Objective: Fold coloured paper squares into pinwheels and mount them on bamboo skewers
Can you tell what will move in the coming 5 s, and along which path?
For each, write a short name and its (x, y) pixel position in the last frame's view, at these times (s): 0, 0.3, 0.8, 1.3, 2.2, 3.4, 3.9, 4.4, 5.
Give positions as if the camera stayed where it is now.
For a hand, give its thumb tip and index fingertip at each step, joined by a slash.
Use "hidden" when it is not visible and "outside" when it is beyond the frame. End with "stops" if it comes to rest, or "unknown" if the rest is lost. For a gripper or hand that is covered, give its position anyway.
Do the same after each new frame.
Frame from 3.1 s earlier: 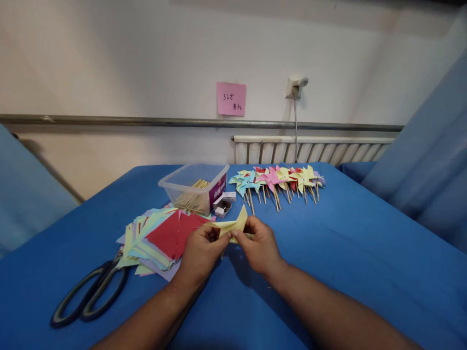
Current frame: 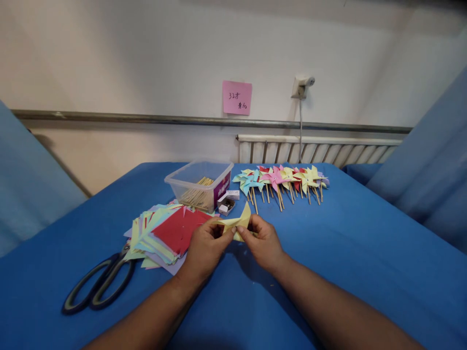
yellow paper pinwheel: (238, 224) (237, 222) (234, 226) (242, 225) (244, 226) (234, 231) (234, 231) (234, 232) (250, 216)
bamboo skewer: hidden hidden hidden hidden hidden hidden hidden (213, 164) (257, 228)
left hand: (239, 228)/(236, 225) (236, 227)/(234, 225) (232, 231)/(234, 229) (237, 235)/(244, 230) (238, 238)/(245, 231) (218, 172)/(214, 173) unknown
right hand: (238, 229)/(237, 228) (239, 226)/(242, 223) (242, 222)/(235, 232) (242, 224)/(238, 220) (243, 223)/(241, 221) (237, 225)/(241, 230) (235, 226)/(242, 232) (235, 226)/(240, 231) (253, 211)/(250, 213)

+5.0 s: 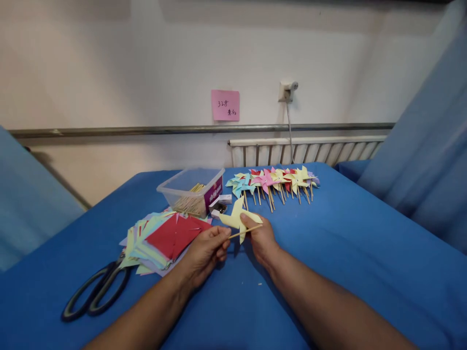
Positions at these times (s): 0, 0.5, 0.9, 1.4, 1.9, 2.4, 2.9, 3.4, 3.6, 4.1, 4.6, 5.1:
yellow paper pinwheel: (239, 220) (230, 228) (228, 229) (225, 229) (216, 227) (218, 227) (221, 230) stops
bamboo skewer: (244, 231) (246, 238) (245, 240) (240, 241) (232, 233) (231, 231) (230, 228) (236, 257) (236, 258) (235, 261) (236, 262) (239, 257)
left hand: (231, 228)/(227, 239) (233, 233)/(229, 244) (230, 231)/(228, 238) (226, 230)/(220, 246) (219, 227)/(214, 244) (219, 229)/(210, 243) (223, 236)/(219, 237) (224, 235)/(220, 232) stops
right hand: (241, 215)/(240, 217) (232, 224)/(237, 229) (231, 228)/(236, 231) (236, 227)/(240, 221) (228, 234)/(228, 232) (253, 211)/(246, 217) (233, 231)/(234, 237) (226, 235)/(228, 243) (225, 236)/(229, 243) (223, 241)/(228, 245) (220, 242)/(229, 245) (222, 239)/(229, 246)

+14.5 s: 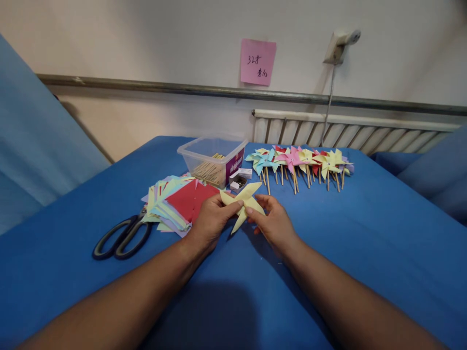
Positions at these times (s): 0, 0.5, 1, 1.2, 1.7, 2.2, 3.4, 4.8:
right hand: (246, 209)/(252, 201) (245, 210)/(250, 214) (245, 210)/(250, 213) (245, 209)/(250, 214) (244, 210)/(249, 214) (245, 208)/(250, 214) (248, 211)/(258, 204) (247, 210)/(251, 218)

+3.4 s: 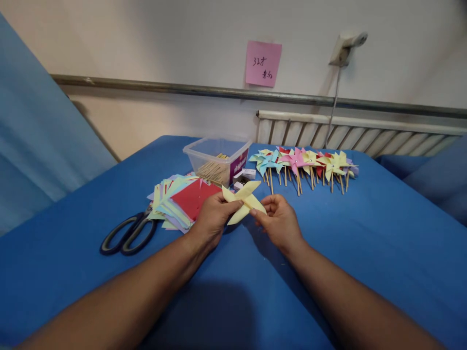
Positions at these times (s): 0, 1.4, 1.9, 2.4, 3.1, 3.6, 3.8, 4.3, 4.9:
right hand: (252, 210)/(262, 204) (252, 209)/(255, 218) (251, 211)/(255, 217) (251, 212)/(254, 217) (252, 212)/(256, 219) (252, 211)/(257, 218) (250, 210)/(256, 209) (250, 213)/(251, 218) (250, 211)/(254, 215)

